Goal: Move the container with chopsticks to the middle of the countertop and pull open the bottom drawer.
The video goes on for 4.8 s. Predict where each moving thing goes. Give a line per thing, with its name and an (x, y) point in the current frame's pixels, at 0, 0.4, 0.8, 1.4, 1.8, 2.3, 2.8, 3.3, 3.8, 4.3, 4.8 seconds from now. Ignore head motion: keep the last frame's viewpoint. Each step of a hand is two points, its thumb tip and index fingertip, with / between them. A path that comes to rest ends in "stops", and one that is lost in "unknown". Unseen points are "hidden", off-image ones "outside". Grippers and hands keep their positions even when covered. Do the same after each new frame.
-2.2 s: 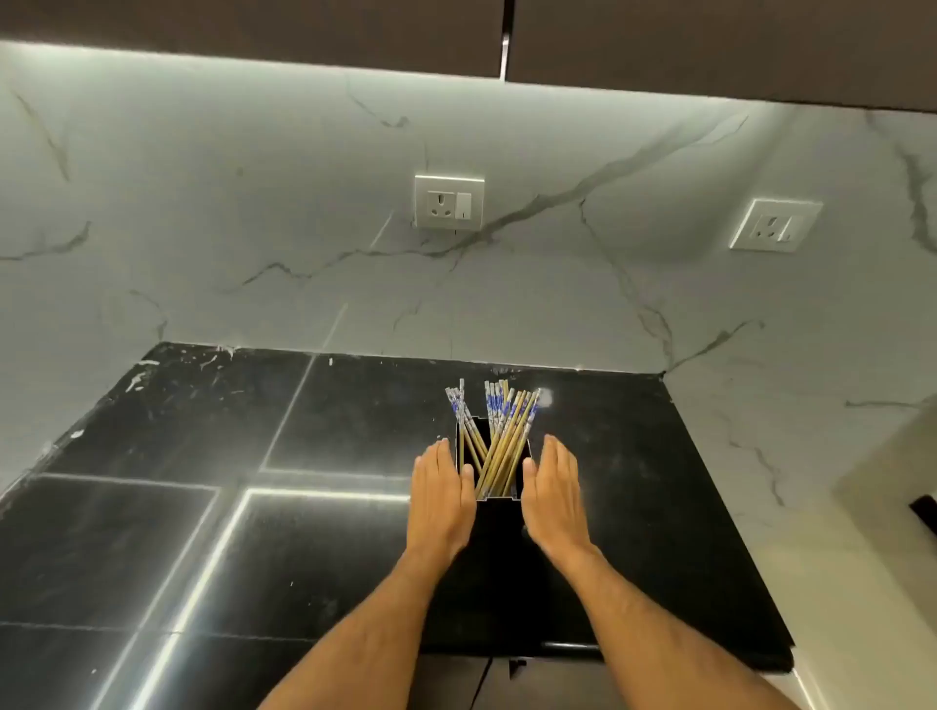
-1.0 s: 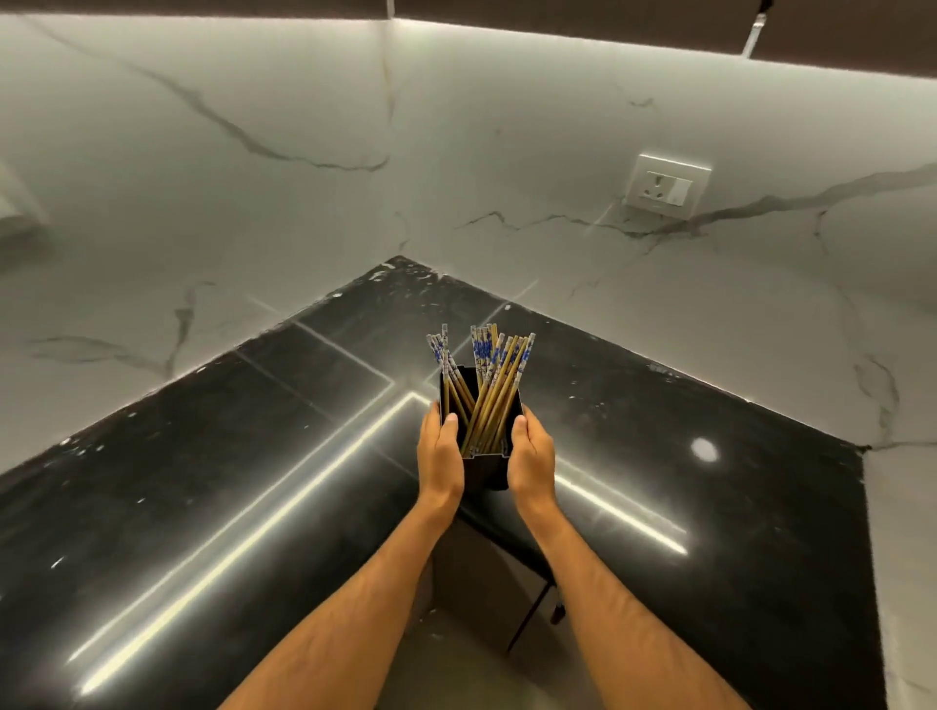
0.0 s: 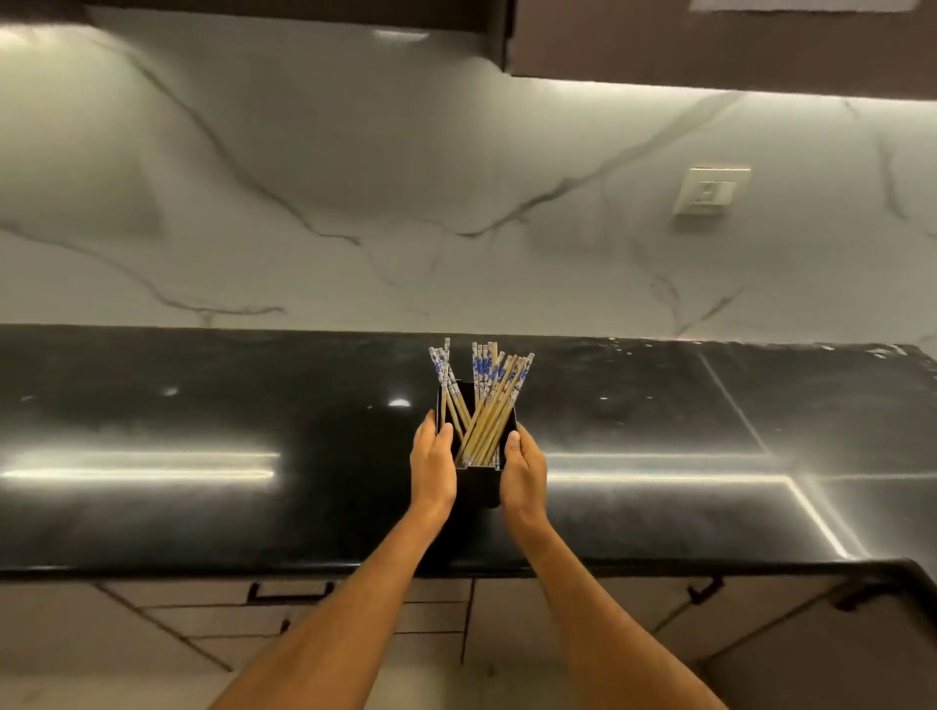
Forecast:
black chopstick container: (477, 455) (342, 450) (301, 443) (286, 446) (276, 444) stops
kitchen drawer: (293, 591) (293, 591) (293, 591) (293, 591) (293, 591) (293, 591) (293, 591) (292, 593) (281, 604) (262, 662) outside
bunch of blue-patterned wooden chopsticks: (496, 410) (356, 404) (312, 397) (298, 399) stops
bunch of blue-patterned wooden chopsticks: (452, 392) (312, 393) (274, 390) (267, 387) stops
left hand: (451, 422)/(442, 408) (308, 426)/(321, 411) (263, 419)/(275, 413) (250, 418)/(258, 407) (227, 424)/(229, 408) (212, 548)/(206, 507) (247, 638)/(249, 599) (278, 620)/(291, 583) (260, 679)/(268, 673) outside outside
right hand: (514, 434)/(492, 423) (373, 425)/(357, 415) (326, 414)/(315, 407) (311, 418)/(307, 409) (302, 431)/(332, 420) (279, 548)/(306, 520) (298, 636)/(302, 605) (293, 631)/(294, 582) (270, 668)/(272, 671) outside outside

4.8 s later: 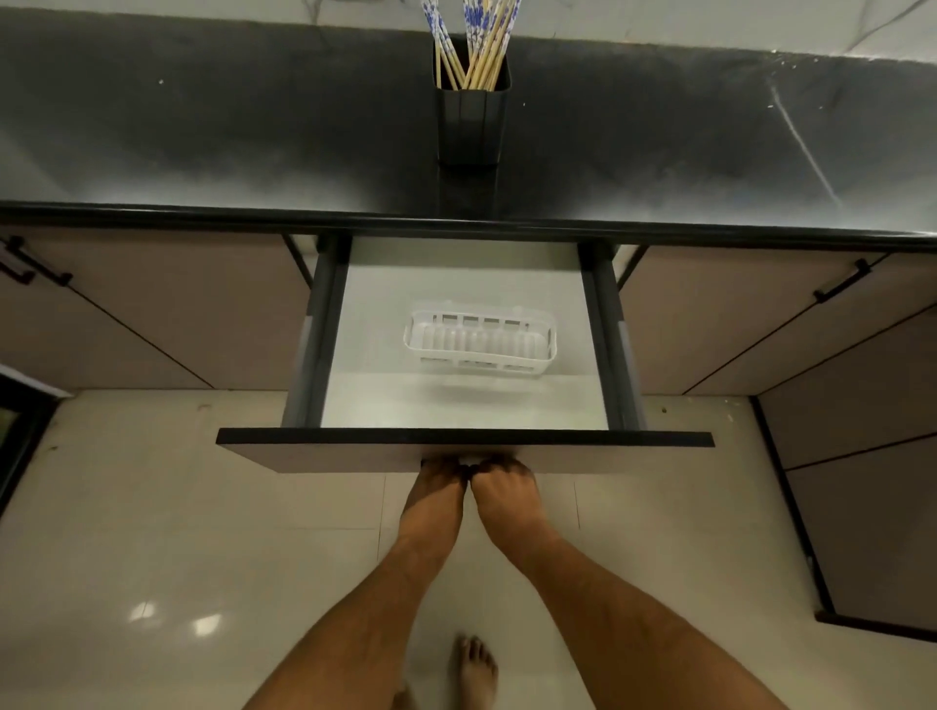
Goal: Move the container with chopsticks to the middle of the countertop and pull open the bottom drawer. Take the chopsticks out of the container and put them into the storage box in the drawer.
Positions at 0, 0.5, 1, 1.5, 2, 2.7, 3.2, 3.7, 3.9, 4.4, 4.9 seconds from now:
bunch of blue-patterned wooden chopsticks: (490, 47) (490, 47) (490, 47) (490, 47) (490, 47) (490, 47) (490, 47) (490, 47) (490, 47) (490, 47) (499, 30)
left hand: (448, 490)/(455, 456) (469, 529)/(470, 496) (459, 514)/(453, 475) (430, 400)/(421, 372) (407, 341)/(400, 330) (420, 347)/(419, 340) (425, 344)/(421, 338) (419, 270)/(408, 250) (435, 165)/(423, 142) (469, 9)/(471, 8) (496, 42)/(500, 38)
right hand: (482, 483)/(475, 465) (485, 521)/(473, 504) (508, 496)/(509, 507) (531, 395)/(537, 386) (555, 352)/(555, 343) (550, 364)/(551, 350) (546, 364)/(546, 351) (545, 281)/(568, 261) (542, 188)/(569, 160) (520, 23)/(539, 6) (495, 28)/(502, 35)

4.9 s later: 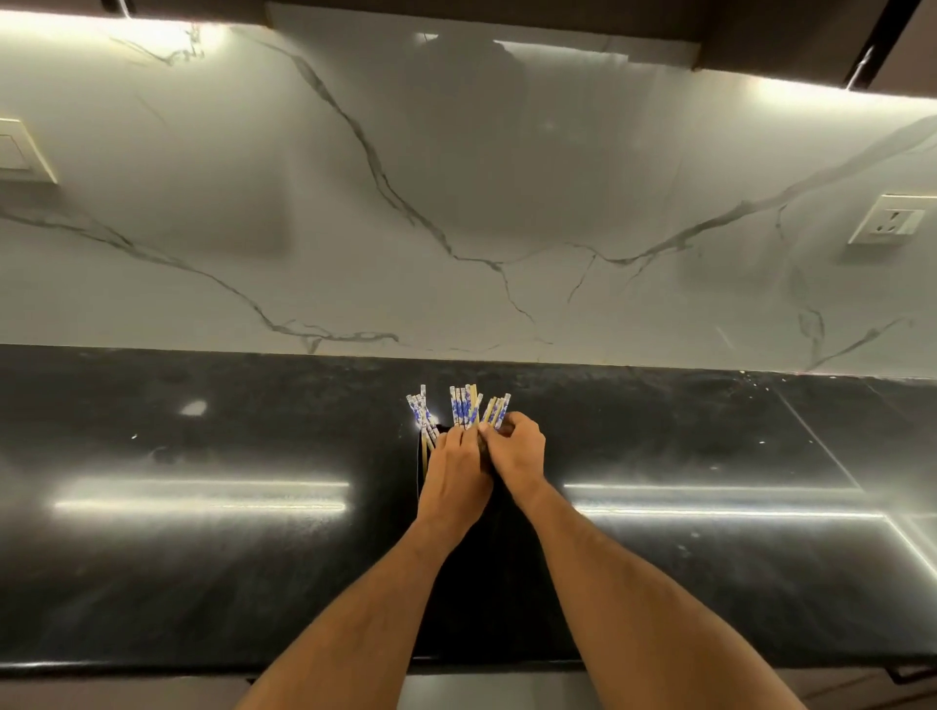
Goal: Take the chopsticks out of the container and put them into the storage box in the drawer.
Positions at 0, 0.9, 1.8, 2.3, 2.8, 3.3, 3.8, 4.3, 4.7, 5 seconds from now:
bunch of blue-patterned wooden chopsticks: (488, 436) (492, 440) (508, 406) (490, 469) (453, 479) (453, 430) (467, 442) (486, 474) (476, 541) (477, 541)
single blue-patterned wooden chopstick: hidden hidden hidden (503, 439) (567, 240) (470, 419) hidden hidden hidden hidden
left hand: (485, 450)/(489, 438) (475, 449)/(473, 436) (516, 388)/(530, 398) (507, 447)/(524, 456) (464, 454)/(482, 450) (459, 408)/(470, 401) (474, 418)/(488, 410) (498, 447)/(514, 447) (487, 531)/(505, 536) (484, 533)/(503, 524)
right hand: (484, 425)/(491, 428) (489, 421)/(494, 415) (501, 336)/(508, 325) (522, 351)/(532, 358) (627, 258)/(630, 262) (511, 475)/(493, 475) (476, 498)/(468, 496) (493, 534)/(481, 522) (475, 495)/(473, 448) (480, 497)/(465, 481)

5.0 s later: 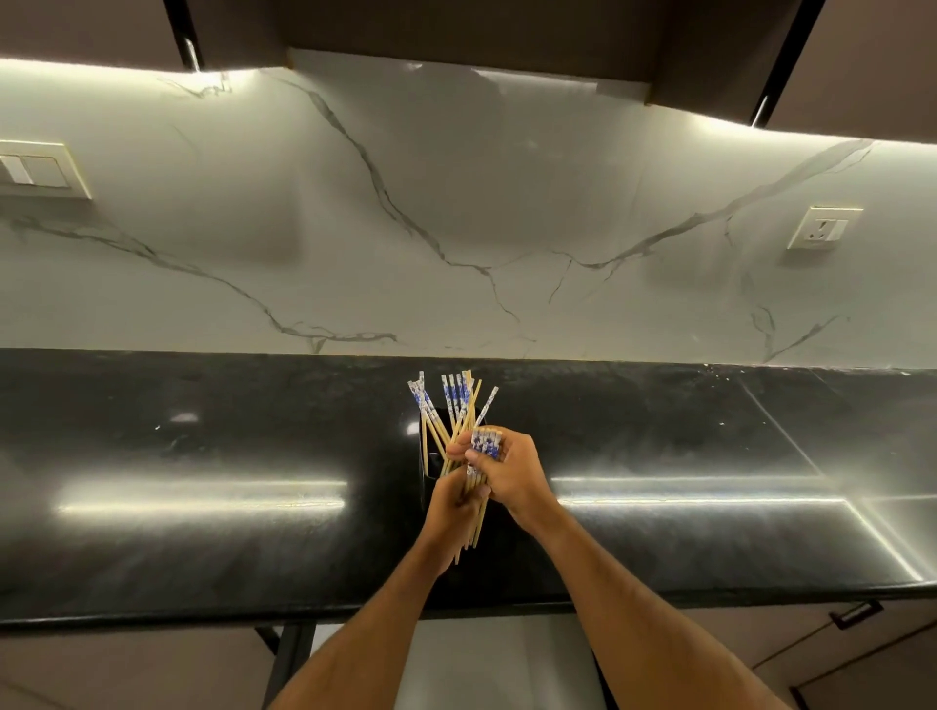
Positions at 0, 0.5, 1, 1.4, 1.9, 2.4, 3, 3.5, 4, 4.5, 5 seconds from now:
bunch of blue-patterned wooden chopsticks: (474, 492) (478, 486) (492, 482) (500, 488) (481, 550) (479, 675) outside outside outside outside outside
left hand: (480, 490)/(495, 482) (478, 497)/(490, 488) (484, 500)/(499, 499) (478, 505)/(488, 509) (468, 572)/(482, 536) (453, 692)/(457, 675) outside outside outside outside outside
right hand: (476, 458)/(463, 445) (478, 457)/(462, 450) (495, 449)/(481, 441) (526, 459)/(557, 417) (522, 562)/(512, 546) (526, 678)/(522, 677) outside outside outside outside outside

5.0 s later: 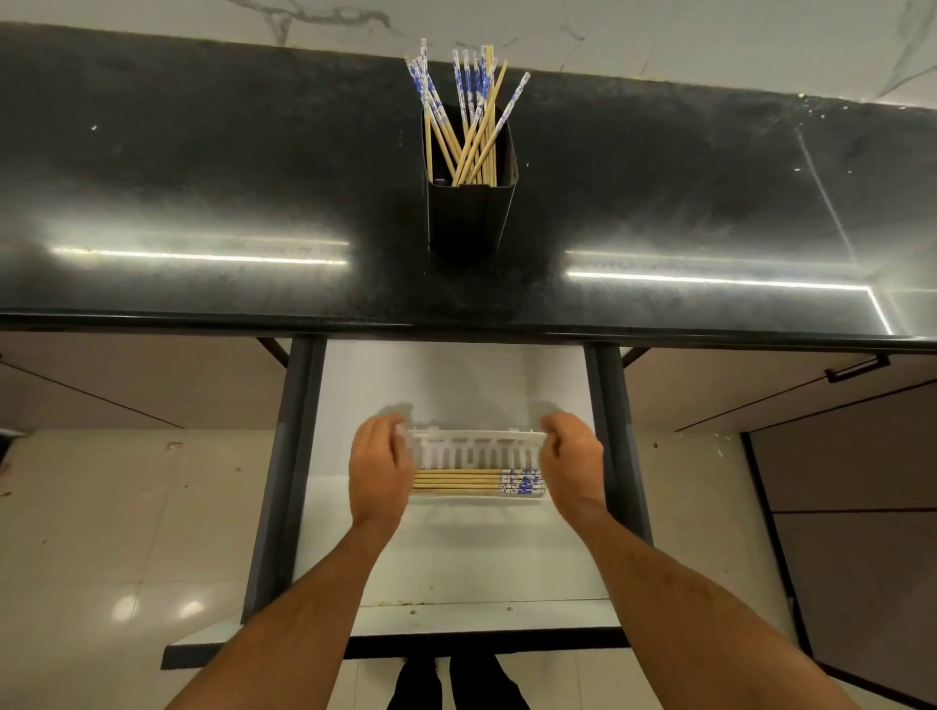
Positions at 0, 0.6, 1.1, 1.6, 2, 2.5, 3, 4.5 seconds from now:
bunch of blue-patterned wooden chopsticks: (451, 123) (451, 123) (451, 123) (451, 123) (451, 123) (462, 128) (460, 126) (467, 136)
left hand: (399, 425)/(400, 418) (375, 453)/(390, 474) (377, 410)/(386, 416) (420, 175)/(415, 167) (417, 91)/(406, 86) (426, 75)/(423, 92) (447, 75)/(448, 73) (465, 92)/(462, 77)
right hand: (553, 431)/(541, 427) (564, 443)/(553, 457) (576, 397)/(565, 409) (558, 170)/(555, 169) (525, 106)/(535, 101) (480, 74)/(514, 65) (465, 67)/(474, 41) (462, 120)/(454, 90)

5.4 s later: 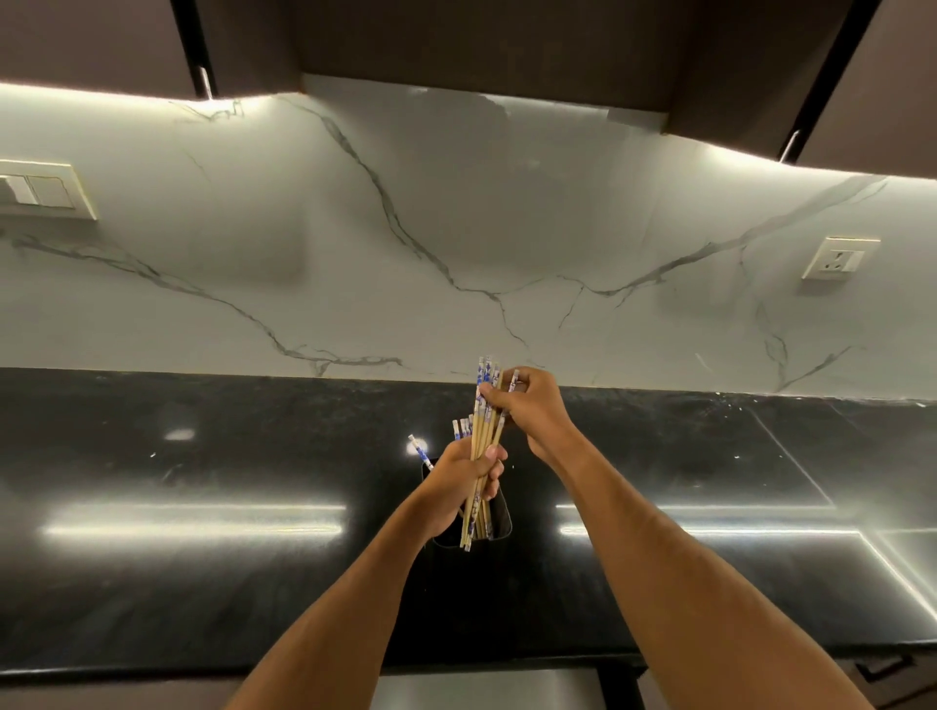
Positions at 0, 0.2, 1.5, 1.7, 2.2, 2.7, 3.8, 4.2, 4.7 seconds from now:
bunch of blue-patterned wooden chopsticks: (482, 452) (488, 461) (485, 447) (480, 432) (476, 435) (495, 430) (515, 489) (516, 494) (526, 510)
single blue-patterned wooden chopstick: hidden hidden (532, 349) (512, 414) (486, 429) hidden hidden hidden hidden
left hand: (496, 451)/(507, 459) (503, 458)/(518, 468) (495, 432)/(512, 430) (490, 417)/(505, 412) (480, 427)/(498, 418) (510, 440)/(528, 435) (528, 499)/(544, 502) (524, 493)/(541, 499) (538, 515)/(553, 516)
right hand: (485, 390)/(489, 389) (495, 396)/(505, 396) (612, 351)/(607, 353) (549, 446)/(550, 433) (519, 482)/(500, 495) (556, 475)/(490, 466) (511, 419)/(497, 413) (520, 426)/(510, 418) (529, 434)/(519, 423)

